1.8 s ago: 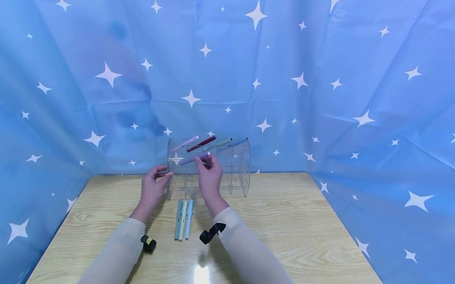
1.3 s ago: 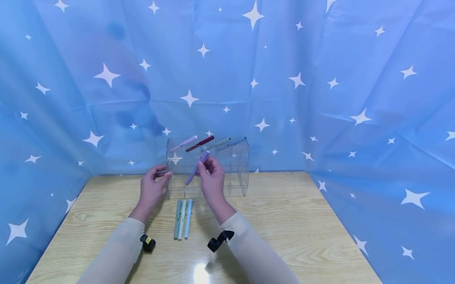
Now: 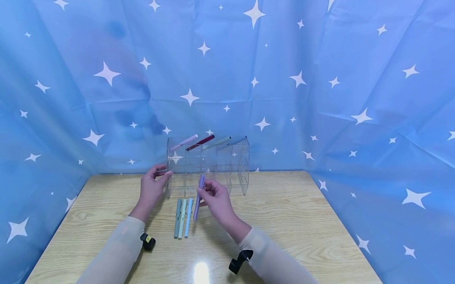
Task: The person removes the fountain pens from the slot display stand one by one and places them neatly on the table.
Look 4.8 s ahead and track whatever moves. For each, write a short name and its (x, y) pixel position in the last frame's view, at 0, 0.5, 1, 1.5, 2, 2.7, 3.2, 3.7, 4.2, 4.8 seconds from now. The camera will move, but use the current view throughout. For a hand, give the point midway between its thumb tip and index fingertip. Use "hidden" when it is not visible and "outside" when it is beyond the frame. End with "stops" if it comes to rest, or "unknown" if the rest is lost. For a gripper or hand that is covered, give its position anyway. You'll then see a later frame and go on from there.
purple fountain pen: (199, 197) (198, 207) (195, 215) (196, 216) stops
right hand: (203, 188) (202, 197) (200, 203) (200, 206) (199, 207) (198, 207) (199, 207) (203, 202) (227, 179) (245, 157)

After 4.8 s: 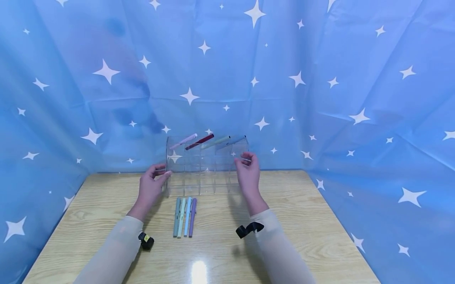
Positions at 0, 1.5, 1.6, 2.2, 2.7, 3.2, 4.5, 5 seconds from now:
blue fountain pen: (231, 143) (231, 143) (231, 143) (233, 141) (243, 137) (248, 144) (229, 181) (223, 191)
right hand: (244, 156) (242, 140) (241, 141) (239, 138) (250, 135) (254, 138) (233, 173) (226, 182)

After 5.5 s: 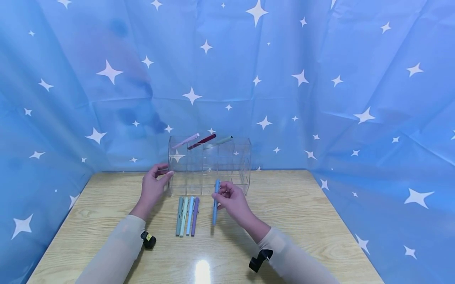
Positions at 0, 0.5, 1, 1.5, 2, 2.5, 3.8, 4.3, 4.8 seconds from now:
blue fountain pen: (216, 203) (210, 210) (205, 214) (202, 217) stops
right hand: (219, 193) (213, 200) (208, 204) (205, 202) (205, 202) (204, 204) (209, 199) (214, 187) (231, 155)

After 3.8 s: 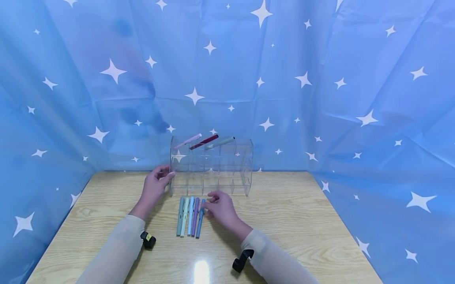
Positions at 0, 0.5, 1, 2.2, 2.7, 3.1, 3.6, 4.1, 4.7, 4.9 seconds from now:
gray-green fountain pen: (220, 144) (220, 144) (220, 144) (220, 143) (219, 143) (223, 139) (236, 136) (237, 142) (231, 158) (227, 165)
right hand: (210, 200) (216, 188) (233, 156) (231, 140) (227, 141) (232, 137) (244, 133) (244, 137) (238, 152) (234, 158)

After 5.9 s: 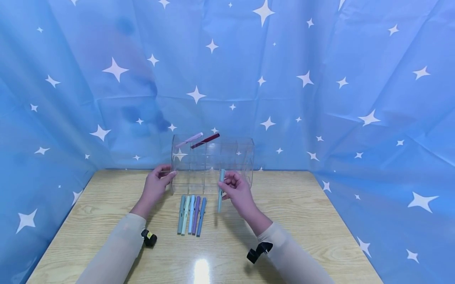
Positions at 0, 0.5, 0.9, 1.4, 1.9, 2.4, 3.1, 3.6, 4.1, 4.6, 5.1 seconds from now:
gray-green fountain pen: (221, 191) (217, 202) (212, 211) (210, 214) (210, 215) (209, 216) stops
right hand: (226, 181) (222, 192) (217, 199) (215, 200) (214, 201) (213, 203) (211, 204) (212, 203) (218, 194) (222, 166) (220, 143)

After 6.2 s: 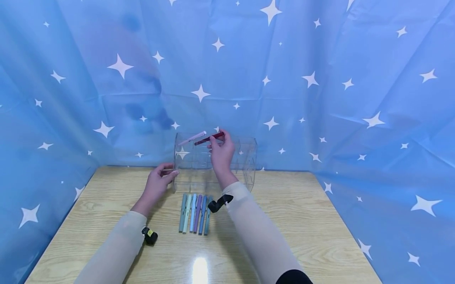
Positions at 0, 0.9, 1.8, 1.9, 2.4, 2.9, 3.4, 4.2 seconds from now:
dark red fountain pen: (209, 139) (225, 136) (223, 153) (224, 155) (223, 167) (222, 179) (220, 192) (216, 209)
right hand: (221, 131) (244, 127) (238, 140) (237, 142) (232, 153) (229, 163) (225, 176) (219, 193)

